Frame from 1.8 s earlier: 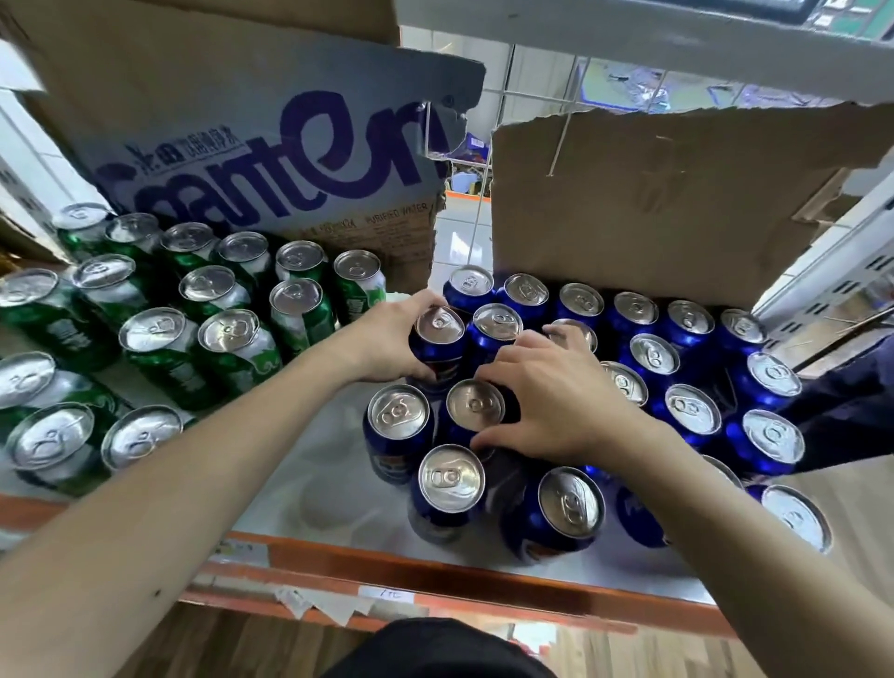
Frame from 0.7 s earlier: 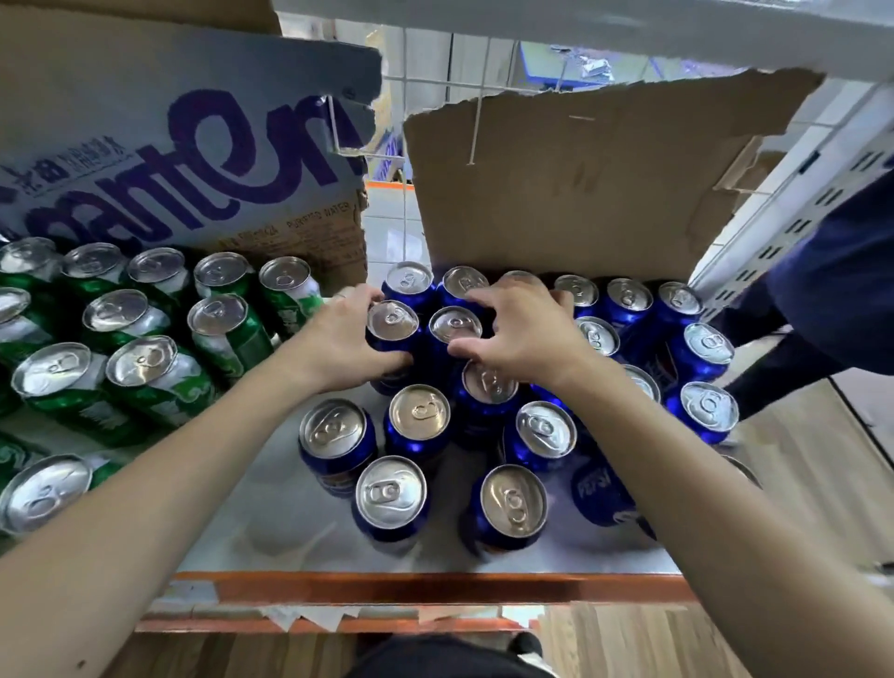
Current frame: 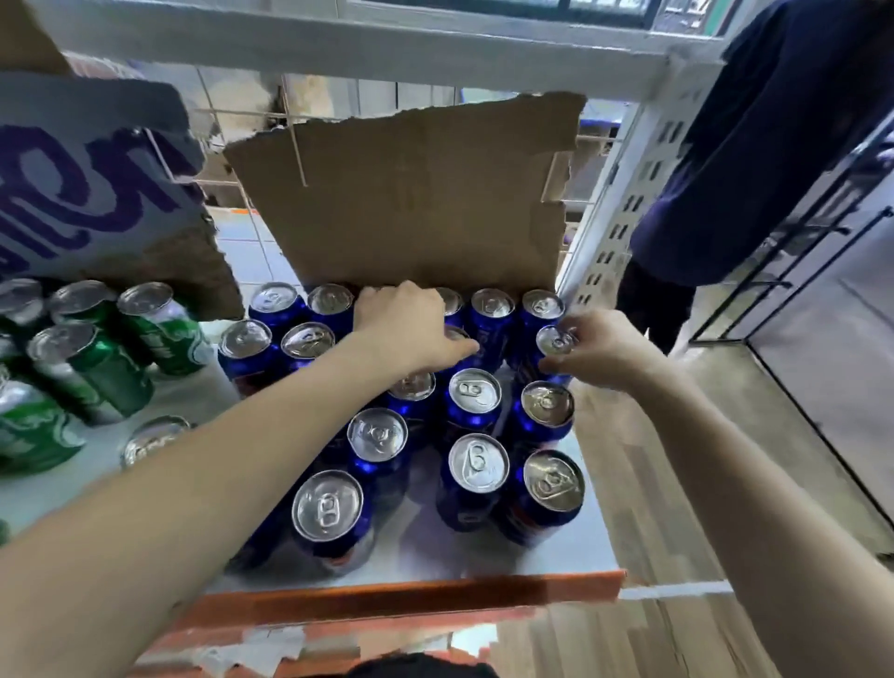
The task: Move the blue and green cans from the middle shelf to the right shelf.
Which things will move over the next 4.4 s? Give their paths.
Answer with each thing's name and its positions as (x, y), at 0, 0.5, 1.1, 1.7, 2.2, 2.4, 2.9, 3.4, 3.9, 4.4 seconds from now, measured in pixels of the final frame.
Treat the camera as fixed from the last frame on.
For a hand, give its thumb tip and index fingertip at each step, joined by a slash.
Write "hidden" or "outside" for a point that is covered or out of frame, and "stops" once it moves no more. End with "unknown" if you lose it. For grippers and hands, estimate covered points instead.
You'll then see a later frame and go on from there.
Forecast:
blue Pepsi can: (453, 344) (491, 345) (503, 356) stops
blue Pepsi can: (412, 396) (412, 396) (412, 396) (424, 370) (444, 354) stops
blue Pepsi can: (472, 404) (472, 404) (472, 404) (472, 404) (472, 404) (480, 399) (481, 403) (503, 406) stops
blue Pepsi can: (542, 415) (542, 415) (542, 415) (542, 415) (542, 415) (545, 415) (559, 403) stops
blue Pepsi can: (472, 479) (472, 479) (472, 479) (472, 479) (472, 479) (472, 479) (472, 479) (472, 479) (472, 479) (452, 465)
left hand: (477, 340)/(421, 333) (520, 354)/(473, 340) (416, 352)/(401, 326) (442, 369)/(437, 333) (472, 356)/(452, 319) (509, 410)/(492, 362) (502, 419)/(489, 379) (520, 421)/(507, 383) (513, 519)/(485, 438) (474, 504)/(452, 437)
right hand: (544, 365)/(555, 343) (549, 369)/(546, 330) (554, 370)/(547, 317) (491, 406)/(483, 338) (507, 407)/(505, 339) (544, 439)/(536, 378) (565, 418)/(566, 378) (565, 423)/(564, 375) (597, 489)/(588, 421) (551, 529)/(547, 462)

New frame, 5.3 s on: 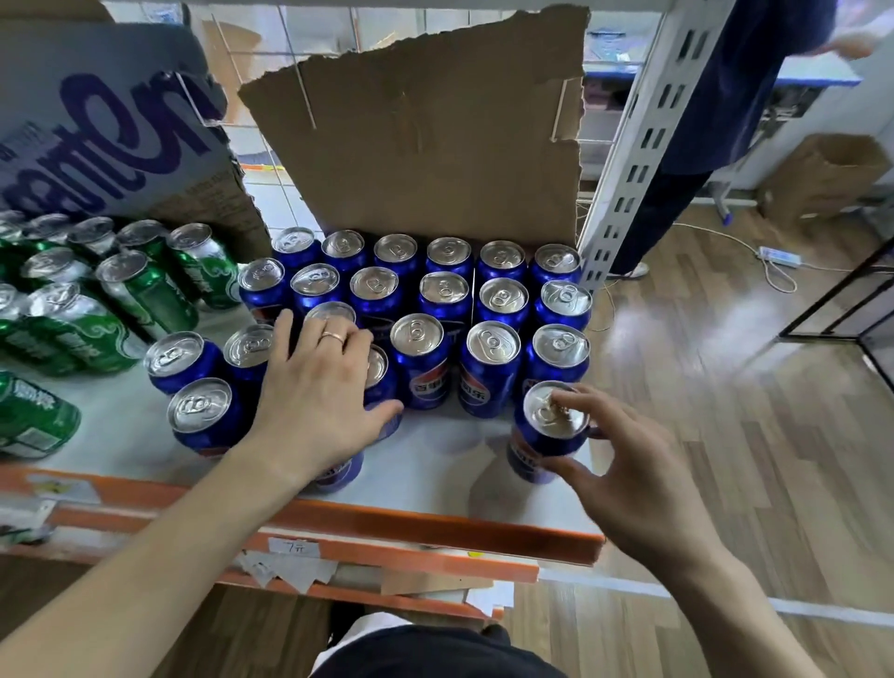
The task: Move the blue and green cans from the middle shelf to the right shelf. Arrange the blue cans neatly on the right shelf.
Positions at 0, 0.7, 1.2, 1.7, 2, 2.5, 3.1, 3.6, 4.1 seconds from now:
blue Pepsi can: (331, 322) (331, 322) (331, 322) (331, 322) (331, 322) (331, 322) (314, 341) (323, 347) (327, 334)
blue Pepsi can: (373, 384) (502, 424) (491, 428) stops
blue Pepsi can: (210, 417) (210, 417) (210, 417) (210, 417) (210, 417) (210, 417) (203, 417) (241, 419) (337, 398)
blue Pepsi can: (332, 466) (332, 466) (318, 447) (387, 426) (425, 415) (431, 421) stops
left hand: (397, 411)/(360, 344) (503, 462)/(508, 395) (344, 472)/(302, 394) (407, 452)/(381, 390) (440, 443)/(423, 379) (261, 399)/(237, 359) (232, 452)/(194, 394) (253, 453)/(232, 395) (349, 429)/(331, 375)
right hand: (543, 471)/(548, 401) (556, 462)/(567, 400) (556, 465)/(564, 402) (555, 465)/(565, 405) (555, 463)/(568, 402) (520, 401)/(539, 345) (298, 345)/(332, 315) (331, 348)/(345, 311) (408, 435)/(406, 362)

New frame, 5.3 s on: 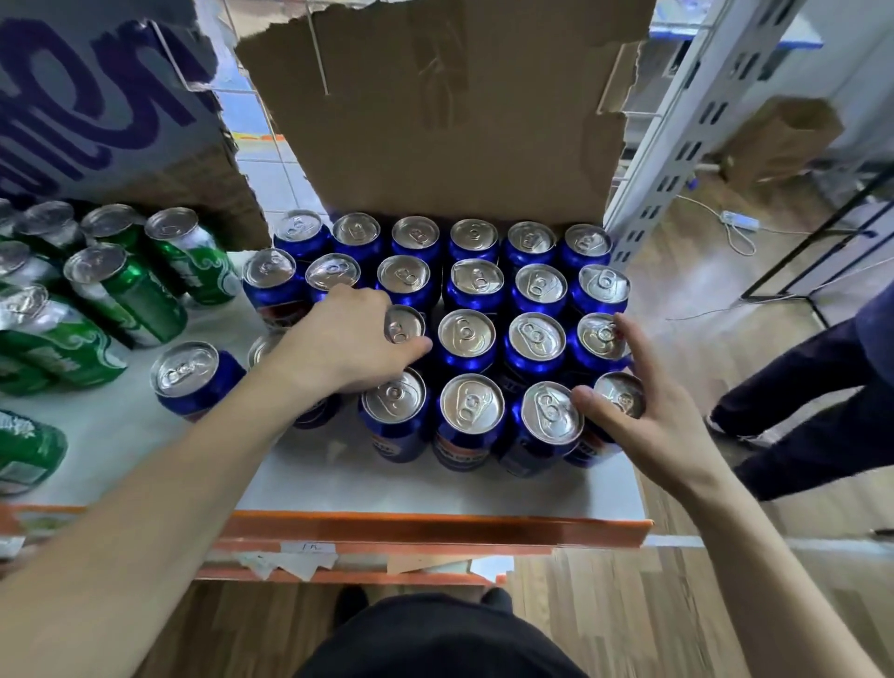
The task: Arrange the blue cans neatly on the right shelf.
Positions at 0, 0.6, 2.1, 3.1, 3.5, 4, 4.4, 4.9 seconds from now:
blue Pepsi can: (198, 382) (198, 382) (323, 408) (319, 406) (321, 407) stops
blue Pepsi can: (286, 372) (298, 374) (329, 334) stops
left hand: (429, 340)/(385, 330) (321, 388)/(304, 320) (351, 454)/(309, 387) (415, 440)/(286, 390) (290, 372)/(331, 349) (344, 326)/(342, 262) (253, 246)/(246, 218) (314, 253)/(295, 218)
right hand: (571, 394)/(612, 311) (582, 369)/(603, 300) (654, 361)/(635, 325) (575, 438)/(637, 378) (642, 350)/(617, 318) (589, 314)/(603, 253) (602, 291)/(613, 243) (561, 281)/(599, 229)

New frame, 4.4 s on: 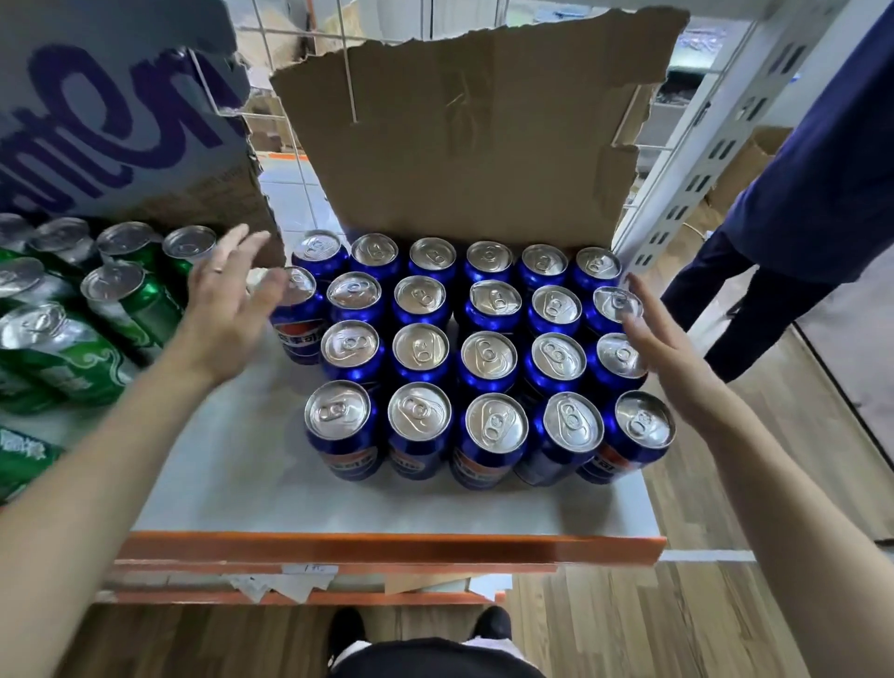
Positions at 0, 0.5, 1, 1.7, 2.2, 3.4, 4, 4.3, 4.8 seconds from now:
blue Pepsi can: (490, 439) (490, 439) (490, 439) (490, 439) (492, 458) (485, 431) stops
left hand: (282, 268)/(269, 238) (334, 273)/(314, 237) (299, 260)/(312, 263) (294, 381)/(335, 369) (487, 488)/(466, 415) (393, 463)/(317, 373) (406, 484)/(323, 389) (320, 425)/(275, 341) (268, 406)/(269, 333)
right hand: (620, 314)/(627, 267) (578, 302)/(611, 252) (605, 278)/(596, 273) (674, 382)/(619, 367) (495, 478)/(531, 389) (669, 413)/(632, 379) (575, 468)/(632, 392) (597, 444)/(650, 374) (409, 421)/(456, 332)

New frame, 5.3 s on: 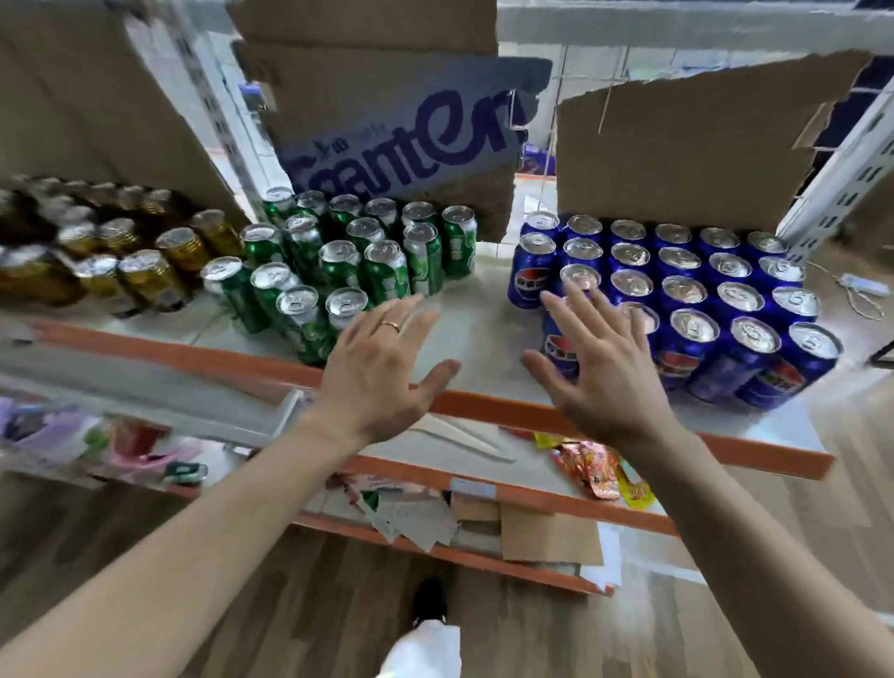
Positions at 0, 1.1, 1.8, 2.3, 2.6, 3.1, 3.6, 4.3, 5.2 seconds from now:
green Sprite can: (268, 249) (268, 249) (269, 252) (267, 237) (266, 234) stops
green Sprite can: (423, 256) (423, 256) (423, 256) (423, 256) (423, 256) hidden hidden (422, 243) (443, 251)
green Sprite can: (342, 266) (342, 266) (342, 266) (342, 266) (342, 266) (341, 270) (329, 240) stops
green Sprite can: (387, 271) (387, 271) (387, 271) (387, 271) (387, 271) (387, 271) (387, 271) (390, 280) (403, 246)
left hand: (452, 359)/(430, 313) (228, 269)/(235, 248) (269, 248)/(265, 219) (261, 233)/(263, 204) (267, 224)/(267, 194) (331, 268)/(344, 244) (327, 232)/(334, 205) (381, 276)/(407, 241) (390, 240)/(397, 205)
right hand: (527, 352)/(545, 289) (273, 270)/(295, 240) (292, 239)/(319, 215) (283, 229)/(317, 216) (298, 224)/(327, 208) (357, 241)/(374, 218) (365, 244)/(377, 236) (409, 251)/(431, 219) (436, 253)/(459, 220)

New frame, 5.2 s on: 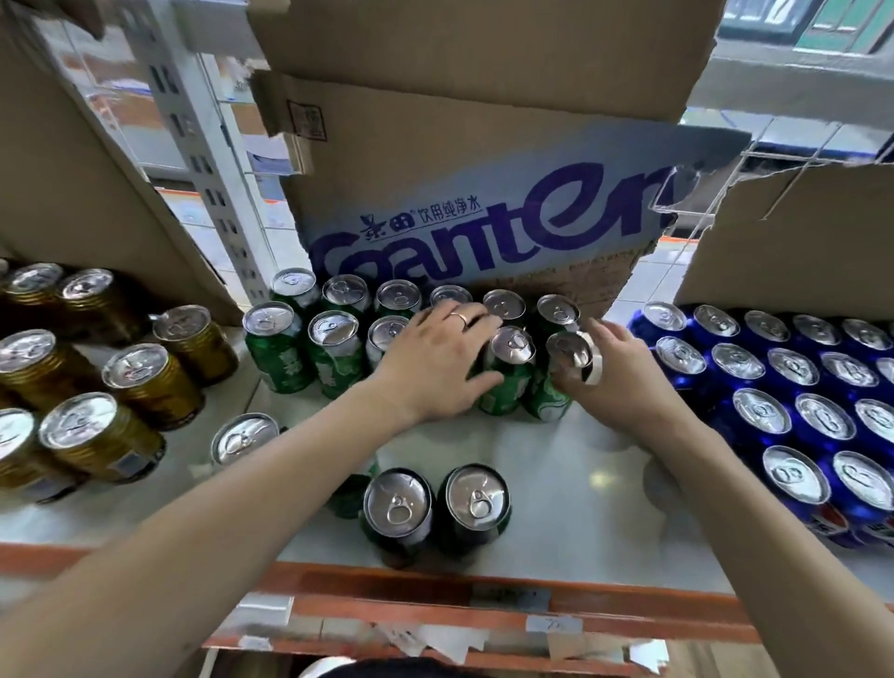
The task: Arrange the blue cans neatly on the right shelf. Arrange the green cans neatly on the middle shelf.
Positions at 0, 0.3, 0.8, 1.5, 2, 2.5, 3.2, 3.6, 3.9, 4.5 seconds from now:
green Sprite can: (562, 372) (552, 365) (552, 365) (552, 365) (552, 365) (552, 365) (552, 365) (554, 366) (555, 367) (500, 411)
green Sprite can: (249, 446) (256, 459) (241, 397) (221, 368) stops
green Sprite can: (351, 489) (351, 489) (351, 489) (357, 468) (334, 398) stops
green Sprite can: (397, 514) (397, 514) (389, 514) (391, 507) (391, 415) (380, 402) stops
green Sprite can: (474, 509) (474, 509) (474, 509) (474, 509) (474, 509) (474, 509) (454, 442) (447, 409) stops
left hand: (503, 370)/(499, 312) (297, 460)/(313, 393) (263, 420)/(263, 358) (354, 506)/(369, 423) (333, 433)/(328, 361) (337, 437)/(334, 353) (338, 437)/(334, 354) (338, 438)/(333, 357) (339, 440)/(336, 355) (341, 435)/(339, 353)
right hand: (556, 378)/(574, 324) (372, 516)/(381, 422) (358, 569)/(386, 480) (363, 550)/(387, 493) (371, 448)/(384, 378) (367, 418)/(390, 346) (435, 464)/(437, 388) (453, 391)/(478, 342) (537, 389)/(562, 338) (475, 438)/(511, 373)

